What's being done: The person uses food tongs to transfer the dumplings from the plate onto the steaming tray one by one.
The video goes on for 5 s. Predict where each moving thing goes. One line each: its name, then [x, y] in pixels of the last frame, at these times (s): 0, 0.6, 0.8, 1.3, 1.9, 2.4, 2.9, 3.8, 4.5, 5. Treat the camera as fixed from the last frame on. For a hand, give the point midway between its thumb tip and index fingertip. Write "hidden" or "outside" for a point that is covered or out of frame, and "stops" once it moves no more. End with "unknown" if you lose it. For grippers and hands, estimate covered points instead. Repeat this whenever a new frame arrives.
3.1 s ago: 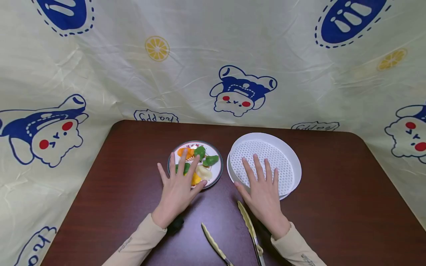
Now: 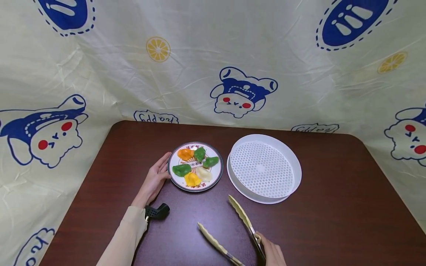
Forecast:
food tongs with cream tips: [246, 248] [246, 208] [244, 199] [240, 190] [235, 185] [243, 179] [269, 168] [293, 166] [291, 165] [272, 166]
white dumpling: [204, 174] [204, 174] [204, 174] [204, 174] [203, 172] [207, 166] [230, 150] [258, 150] stops
right hand: [255, 242] [252, 204] [250, 197] [247, 189] [242, 183] [250, 177] [276, 166] [300, 164] [297, 164] [278, 165]

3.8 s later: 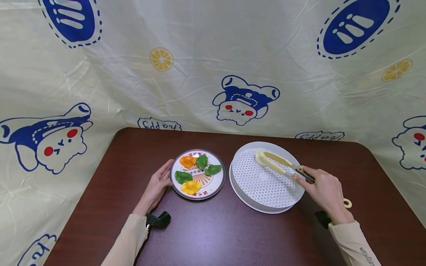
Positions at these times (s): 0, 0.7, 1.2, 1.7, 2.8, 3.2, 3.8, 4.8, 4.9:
food tongs with cream tips: [296, 174] [294, 173] [274, 174] [245, 187] [228, 194] [236, 191] [273, 183] [280, 181] [280, 181]
yellow dumpling: [191, 188] [191, 188] [191, 188] [191, 188] [190, 188] [197, 181] [234, 163] [245, 163] [245, 163]
right hand: [303, 172] [300, 171] [281, 173] [253, 185] [236, 194] [244, 190] [281, 182] [286, 179] [286, 179]

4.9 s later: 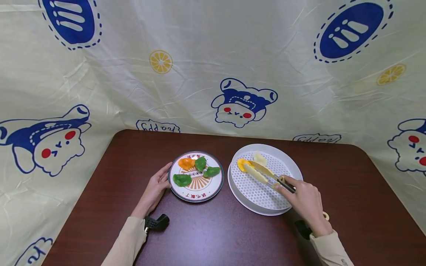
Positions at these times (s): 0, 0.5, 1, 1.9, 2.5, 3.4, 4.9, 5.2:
food tongs with cream tips: [278, 183] [277, 183] [265, 180] [216, 188] [210, 186] [250, 181] [307, 189] [308, 188]
green dumpling: [182, 180] [182, 180] [182, 180] [182, 180] [180, 178] [218, 162] [277, 166] [279, 166]
right hand: [284, 181] [284, 180] [272, 179] [222, 188] [218, 186] [257, 179] [312, 188] [313, 188]

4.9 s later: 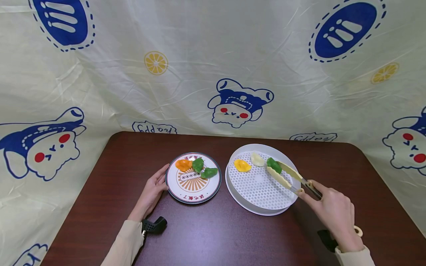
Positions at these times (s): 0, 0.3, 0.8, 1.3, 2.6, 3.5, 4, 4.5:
food tongs with cream tips: [304, 188] [305, 187] [303, 186] [302, 185] [240, 185] [229, 187] stops
right hand: [309, 187] [310, 187] [309, 187] [308, 184] [247, 184] [236, 188] stops

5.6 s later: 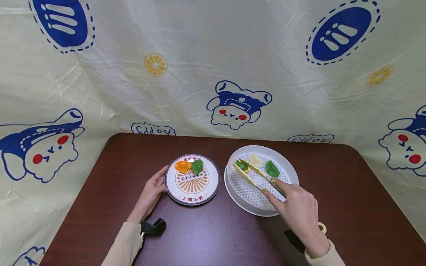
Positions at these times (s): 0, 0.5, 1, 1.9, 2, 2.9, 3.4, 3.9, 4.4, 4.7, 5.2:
food tongs with cream tips: [269, 187] [282, 193] [286, 195] [281, 192] [276, 190] [232, 184] [224, 179] [222, 178] [225, 180] [230, 180] [253, 183]
green dumpling: [242, 165] [256, 171] [261, 175] stops
green dumpling: [197, 166] [197, 166] [197, 166] [197, 166] [197, 166] [197, 166] [197, 166] [197, 166] [201, 168] [205, 166] [227, 165]
right hand: [275, 186] [288, 191] [291, 193] [286, 191] [283, 189] [239, 182] [230, 178] [227, 178] [231, 179] [238, 179] [261, 182]

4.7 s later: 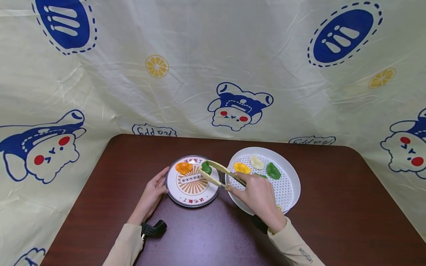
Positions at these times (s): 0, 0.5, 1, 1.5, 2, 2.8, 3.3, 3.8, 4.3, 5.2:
food tongs with cream tips: [231, 182] [255, 185] [272, 197] [270, 200] [269, 200] [266, 191] [239, 183] [216, 184] [208, 182] [235, 188]
green dumpling: [206, 168] [228, 167] [245, 177] [244, 182] [240, 183] [237, 186] stops
orange dumpling: [184, 168] [184, 168] [184, 168] [184, 168] [184, 168] [184, 168] [184, 168] [184, 168] [183, 168] [201, 172]
right hand: [239, 181] [262, 184] [277, 195] [276, 198] [274, 198] [273, 190] [246, 183] [223, 182] [217, 182] [242, 187]

